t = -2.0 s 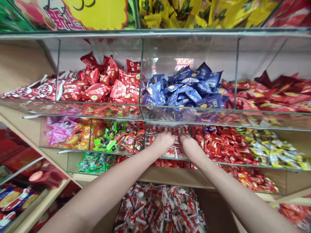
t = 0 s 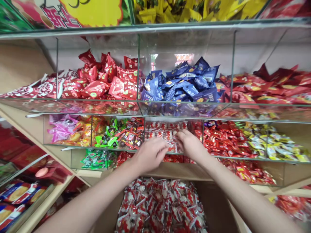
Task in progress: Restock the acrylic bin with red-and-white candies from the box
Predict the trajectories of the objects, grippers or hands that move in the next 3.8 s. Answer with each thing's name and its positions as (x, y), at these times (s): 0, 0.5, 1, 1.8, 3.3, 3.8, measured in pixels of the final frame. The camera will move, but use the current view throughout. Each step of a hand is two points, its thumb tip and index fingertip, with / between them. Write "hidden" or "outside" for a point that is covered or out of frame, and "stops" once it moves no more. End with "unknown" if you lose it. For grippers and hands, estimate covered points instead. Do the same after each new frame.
red-and-white wrapped candy: hidden hidden hidden (173, 194) (174, 199) (168, 199)

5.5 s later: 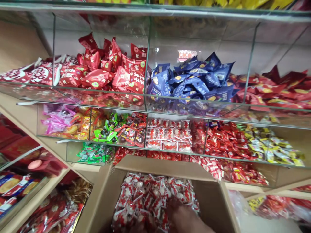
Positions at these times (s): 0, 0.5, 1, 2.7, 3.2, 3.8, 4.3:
red-and-white wrapped candy: hidden hidden hidden (165, 199) (171, 210) (200, 167) hidden

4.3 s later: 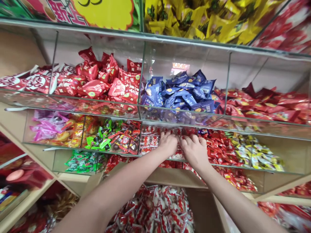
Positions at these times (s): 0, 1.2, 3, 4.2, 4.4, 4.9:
red-and-white wrapped candy: hidden hidden hidden (168, 203) (166, 205) (163, 210)
left hand: (177, 144)/(179, 140) (176, 144)/(176, 141) outside/(159, 225) (161, 211)/(160, 188) (161, 206)/(161, 193) (157, 199)/(158, 195)

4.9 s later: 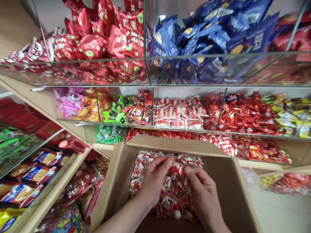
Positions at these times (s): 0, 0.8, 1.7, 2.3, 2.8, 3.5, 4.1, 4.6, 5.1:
red-and-white wrapped candy: (178, 169) (170, 187) (169, 120) hidden hidden hidden hidden hidden hidden
red-and-white wrapped candy: hidden hidden hidden hidden (159, 190) (178, 165) (182, 165) (177, 165) (177, 174)
left hand: (172, 161)/(172, 158) (169, 192)/(167, 166) (162, 199)/(165, 195) (152, 211)/(156, 200) (162, 197)/(163, 186) (176, 166)/(174, 158) (172, 158)/(177, 156) (183, 173)/(175, 151) (180, 180)/(182, 177)
right hand: (187, 170)/(186, 176) (179, 188)/(177, 185) (168, 121)/(168, 119) (167, 211)/(159, 196) (166, 198)/(167, 200) (188, 166)/(185, 162) (197, 169)/(192, 166) (190, 168)/(187, 165) (183, 178)/(183, 179)

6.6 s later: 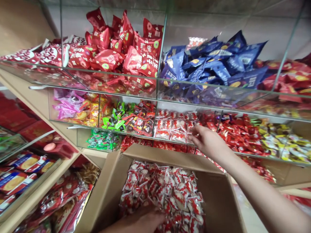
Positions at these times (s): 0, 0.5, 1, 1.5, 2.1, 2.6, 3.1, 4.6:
red-and-white wrapped candy: hidden hidden hidden (178, 184) (175, 184) (175, 178) (177, 181) (206, 131)
left hand: outside/(170, 231) outside outside (176, 188)/(176, 184) (169, 176)/(171, 178) (176, 183)/(172, 168) (171, 176)/(169, 175) (203, 137)/(206, 133)
right hand: (191, 137)/(189, 134) outside/(158, 216) (160, 227)/(155, 223) (186, 186)/(187, 189) (183, 185)/(181, 189) (186, 180)/(183, 174) (185, 183)/(185, 187) (200, 180)/(196, 186)

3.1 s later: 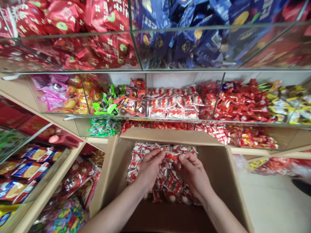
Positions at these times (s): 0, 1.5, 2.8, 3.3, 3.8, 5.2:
red-and-white wrapped candy: (172, 157) (201, 105) hidden hidden hidden hidden
left hand: (166, 152)/(165, 152) (199, 111)/(203, 107) (201, 113)/(207, 114) (170, 193)/(173, 196) (164, 186)/(171, 181) (166, 161)/(166, 162)
right hand: (181, 157)/(181, 160) (194, 153)/(192, 158) (179, 163)/(176, 162) (183, 171)/(174, 164) unknown

